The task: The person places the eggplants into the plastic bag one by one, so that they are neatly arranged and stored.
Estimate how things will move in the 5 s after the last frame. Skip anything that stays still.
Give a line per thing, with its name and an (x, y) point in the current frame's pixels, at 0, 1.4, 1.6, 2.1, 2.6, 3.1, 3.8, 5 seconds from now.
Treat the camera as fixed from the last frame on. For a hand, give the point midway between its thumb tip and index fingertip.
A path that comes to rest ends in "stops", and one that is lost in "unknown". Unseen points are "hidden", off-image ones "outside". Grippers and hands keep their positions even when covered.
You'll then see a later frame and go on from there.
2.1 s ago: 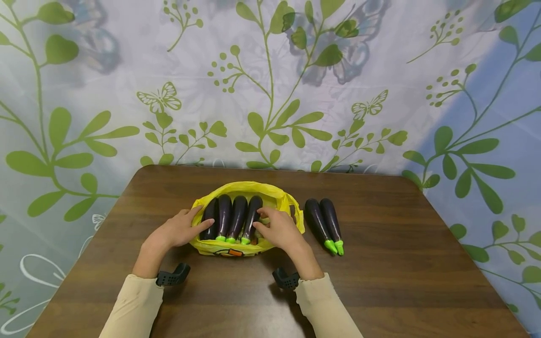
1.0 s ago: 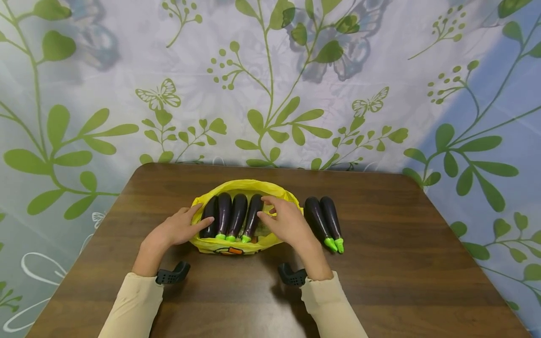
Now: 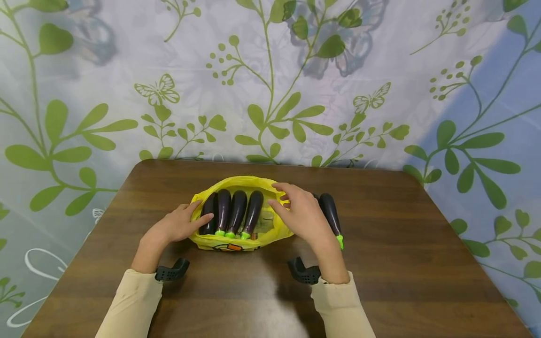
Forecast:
right hand: (273, 195) (302, 187) (307, 186) (317, 185) (325, 187) (326, 189) (319, 195) (313, 204)

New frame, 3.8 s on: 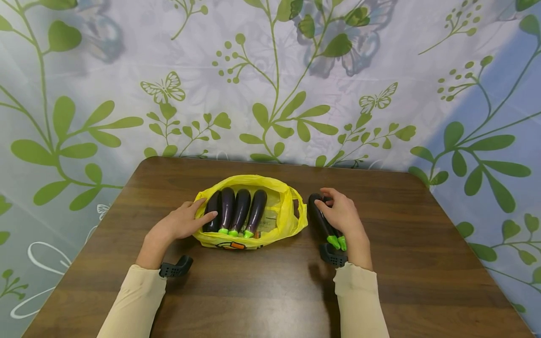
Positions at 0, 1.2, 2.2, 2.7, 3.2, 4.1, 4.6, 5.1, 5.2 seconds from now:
right hand: (323, 195) (317, 204) (318, 207) (318, 207) (319, 205) (323, 198) (323, 196) stops

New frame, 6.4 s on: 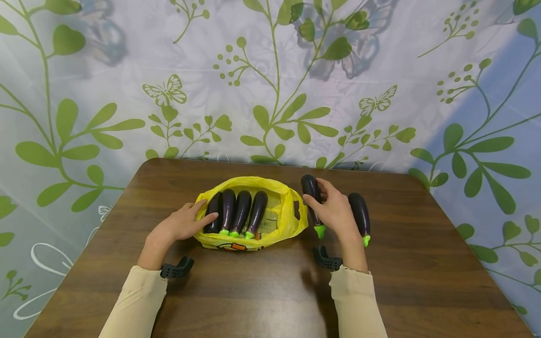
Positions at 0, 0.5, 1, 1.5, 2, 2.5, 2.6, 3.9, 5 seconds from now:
purple eggplant with green stem: (313, 202) (307, 203) (300, 204) (294, 205) (286, 208) (284, 212) (282, 213) (272, 214) (271, 214)
right hand: (315, 187) (309, 189) (302, 189) (297, 190) (290, 193) (287, 196) (286, 196) (275, 209) (274, 209)

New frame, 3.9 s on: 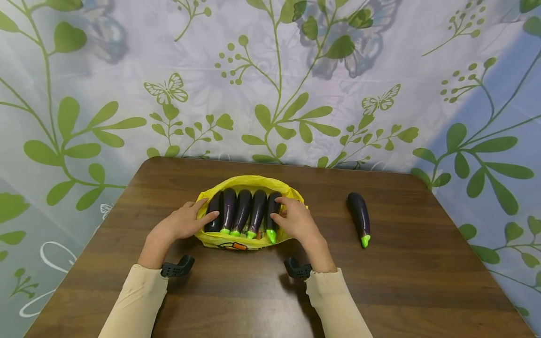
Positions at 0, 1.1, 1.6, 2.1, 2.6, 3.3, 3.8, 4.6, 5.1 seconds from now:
right hand: (276, 208) (275, 208) (278, 206) (281, 203) (285, 201) (296, 196) (310, 193) (332, 191) (342, 193)

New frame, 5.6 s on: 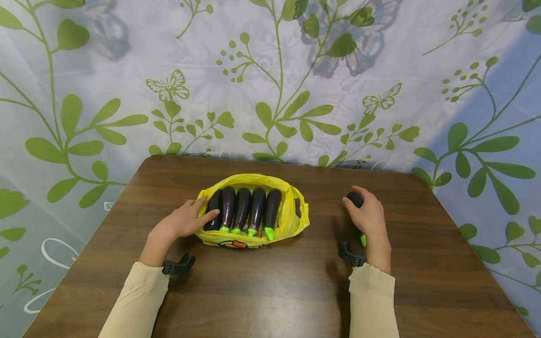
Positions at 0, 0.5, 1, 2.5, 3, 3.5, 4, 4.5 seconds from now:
purple eggplant with green stem: (358, 213) (358, 212) (356, 213) (344, 212) (334, 203) (327, 195) (313, 192) (301, 190)
right hand: (353, 192) (362, 195) (360, 200) (354, 197) (347, 189) (341, 180) (325, 179) (313, 180)

